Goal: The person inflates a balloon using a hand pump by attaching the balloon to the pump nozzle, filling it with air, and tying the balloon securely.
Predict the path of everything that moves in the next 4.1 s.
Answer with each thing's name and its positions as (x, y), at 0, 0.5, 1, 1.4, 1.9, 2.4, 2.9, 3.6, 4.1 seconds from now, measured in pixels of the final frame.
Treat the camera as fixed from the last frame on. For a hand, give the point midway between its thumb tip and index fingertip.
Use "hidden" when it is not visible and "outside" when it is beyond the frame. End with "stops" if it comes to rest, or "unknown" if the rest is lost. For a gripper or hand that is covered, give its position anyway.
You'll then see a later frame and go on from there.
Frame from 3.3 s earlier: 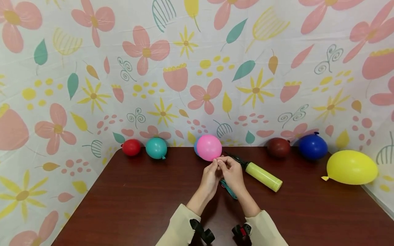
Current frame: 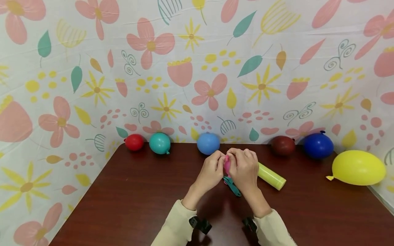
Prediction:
inflated pink balloon: (228, 164) (232, 165) (229, 167) (228, 168) (230, 172) stops
right hand: (236, 152) (234, 151) (230, 154) (227, 157) (229, 160) stops

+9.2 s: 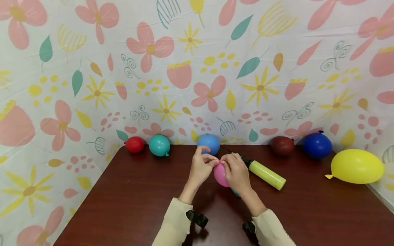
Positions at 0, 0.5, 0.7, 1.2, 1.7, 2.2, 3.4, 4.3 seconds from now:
inflated pink balloon: (223, 174) (221, 175) (220, 176) (220, 180) (227, 191) (222, 181) (236, 154) (269, 152)
left hand: (223, 157) (222, 159) (224, 159) (234, 162) (242, 175) (234, 163) (228, 160) (234, 183)

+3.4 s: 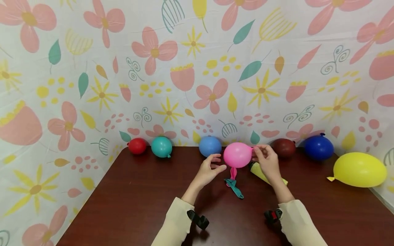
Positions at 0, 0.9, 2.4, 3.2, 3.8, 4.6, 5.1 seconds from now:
inflated pink balloon: (238, 155) (270, 154) stops
yellow hand pump with black nozzle: (262, 173) (262, 173) (262, 176) (262, 172) (264, 172) (260, 173) (254, 185)
uninflated teal balloon: (235, 188) (235, 188) (238, 194) (238, 192) (233, 180) (218, 171) (207, 170)
left hand: (230, 161) (236, 184) (248, 196) (249, 196) (241, 177) (228, 162) (219, 162)
right hand: (262, 147) (291, 158) (256, 162) (259, 157) (261, 157) (256, 158) (244, 174)

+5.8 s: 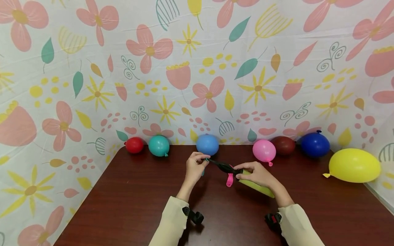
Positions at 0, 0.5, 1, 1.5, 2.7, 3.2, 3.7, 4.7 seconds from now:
yellow hand pump with black nozzle: (251, 182) (252, 183) (252, 183) (252, 184) (252, 183) (250, 184) (251, 184) (227, 190)
uninflated teal balloon: (204, 169) (203, 171) (205, 170) (207, 171) (208, 164) (207, 166) (207, 164) (197, 148)
left hand: (216, 159) (216, 158) (216, 158) (220, 164) (221, 165) (221, 167) (215, 157) (211, 151)
right hand: (242, 173) (243, 173) (243, 173) (241, 174) (241, 174) (238, 175) (241, 172) (222, 171)

